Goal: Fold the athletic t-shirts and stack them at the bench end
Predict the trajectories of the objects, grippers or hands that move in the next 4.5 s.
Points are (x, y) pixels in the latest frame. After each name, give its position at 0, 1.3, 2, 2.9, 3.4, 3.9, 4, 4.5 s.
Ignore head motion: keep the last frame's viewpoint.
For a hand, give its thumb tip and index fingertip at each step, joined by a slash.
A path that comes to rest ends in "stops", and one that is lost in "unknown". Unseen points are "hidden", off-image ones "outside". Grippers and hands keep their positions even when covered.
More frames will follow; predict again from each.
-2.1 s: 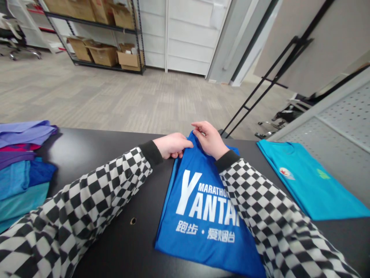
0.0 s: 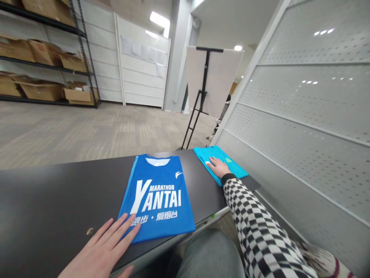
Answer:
blue Yantai Marathon t-shirt: (158, 195) (163, 225) (223, 138) (221, 145) (219, 158) (217, 171) stops
turquoise t-shirt with small logos: (223, 164) (221, 196) stops
right hand: (207, 162)/(209, 157) (220, 253)/(208, 243) (270, 114)/(270, 115) (248, 140)/(244, 140) (249, 170)/(245, 169) (248, 195)/(241, 193) (248, 197)/(241, 194) (248, 204)/(242, 201)

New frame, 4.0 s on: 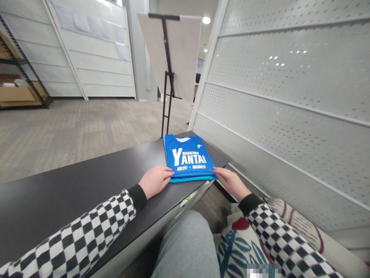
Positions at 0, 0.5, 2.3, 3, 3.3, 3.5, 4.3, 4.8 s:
purple t-shirt with pink patterned sleeve: hidden hidden hidden outside outside hidden outside (77, 230)
left hand: (170, 176)/(175, 175) (171, 182)/(176, 180) (163, 183)/(167, 183) unknown
right hand: (217, 174)/(212, 172) (217, 180)/(212, 178) (187, 152)/(192, 144) (121, 164)/(121, 161) (123, 162)/(123, 160) (124, 162)/(123, 161) (125, 161)/(122, 160) (106, 176)/(104, 177)

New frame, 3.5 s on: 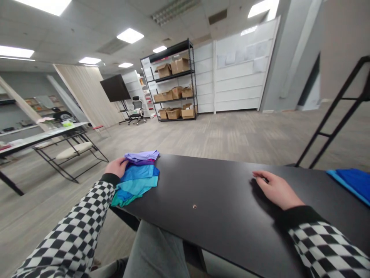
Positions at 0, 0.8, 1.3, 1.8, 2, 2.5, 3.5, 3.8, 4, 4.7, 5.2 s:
purple t-shirt with pink patterned sleeve: (142, 162) (180, 181) (211, 209) (225, 197) (225, 195) (221, 189) (229, 193) (234, 189) (228, 190) (228, 189) (223, 183)
lavender t-shirt: (140, 156) (143, 166) stops
left hand: (128, 161)/(129, 161) (162, 108)/(160, 107) (206, 215)/(206, 205) (196, 179)/(195, 177) (190, 173)/(192, 171) (201, 173)/(209, 173) (197, 164)/(198, 161) (221, 204)/(228, 197) (211, 192)/(216, 200) (212, 184)/(216, 178) (203, 171)/(205, 170)
right hand: (257, 178)/(252, 175) (259, 177)/(253, 174) (243, 182)/(238, 182) (267, 192)/(260, 190) (265, 187)/(256, 182) (220, 195)/(220, 192) (240, 169)/(253, 184) (248, 168)/(249, 163) (234, 187)/(232, 173) (240, 177)/(240, 181) (239, 177)/(237, 175)

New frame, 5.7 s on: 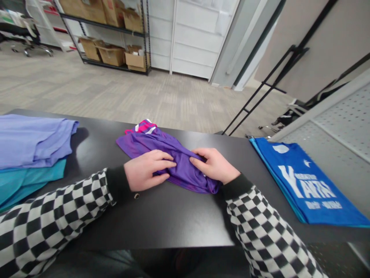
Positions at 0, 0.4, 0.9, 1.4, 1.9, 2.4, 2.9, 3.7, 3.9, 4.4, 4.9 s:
purple t-shirt with pink patterned sleeve: (176, 161) (172, 163) (178, 186) (169, 198) (170, 197) (166, 197) (166, 197) (167, 190) (167, 189) (164, 184) (168, 177)
left hand: (167, 173)/(177, 167) (158, 180)/(163, 186) (165, 212)/(173, 216) (164, 182)/(171, 179) (164, 176)/(170, 176) (158, 158)/(167, 153) (136, 135)/(132, 140) (172, 149)/(175, 138) (171, 149)/(174, 138) (156, 141)/(159, 130) (158, 139)/(159, 129)
right hand: (191, 159)/(187, 158) (193, 156)/(185, 155) (204, 149)/(200, 149) (186, 161)/(176, 156) (202, 152)/(201, 150) (199, 147)/(197, 146) (194, 171)/(186, 150) (199, 152)/(197, 142) (199, 155)/(197, 144) (223, 140)/(219, 145) (248, 134)/(247, 130)

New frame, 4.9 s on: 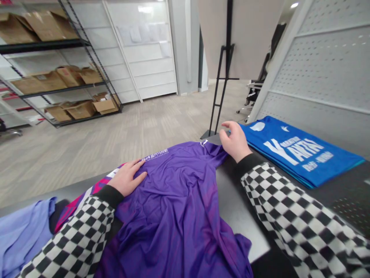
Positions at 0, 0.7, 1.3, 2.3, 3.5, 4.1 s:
purple t-shirt with pink patterned sleeve: (171, 208) (172, 209) (174, 209) (185, 211) (184, 218) (182, 218)
left hand: (146, 173)/(145, 161) (146, 172)/(144, 161) (145, 172)/(144, 161) (164, 207)/(163, 180) (158, 177)/(152, 163) (173, 170)/(166, 155)
right hand: (222, 130)/(220, 127) (209, 146)/(210, 142) (187, 171)/(183, 158) (196, 174)/(193, 154) (196, 161)/(199, 147) (184, 172)/(185, 154)

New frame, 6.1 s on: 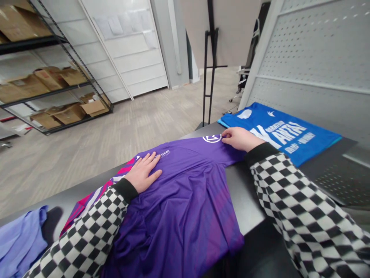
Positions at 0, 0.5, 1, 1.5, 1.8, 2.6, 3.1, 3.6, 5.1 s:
purple t-shirt with pink patterned sleeve: (176, 202) (181, 201) (189, 201) (185, 200) (187, 209) (192, 213) (190, 207) (201, 210) (199, 217)
left hand: (161, 171)/(160, 156) (161, 168)/(162, 157) (195, 155)/(190, 143) (195, 155)/(189, 142) unknown
right hand: (222, 139)/(221, 138) (218, 137)/(215, 136) (217, 138)/(214, 136) (203, 145)/(203, 135) (210, 138)/(206, 128) (230, 233)/(213, 189) (195, 244)/(187, 200) outside (217, 146)/(215, 139)

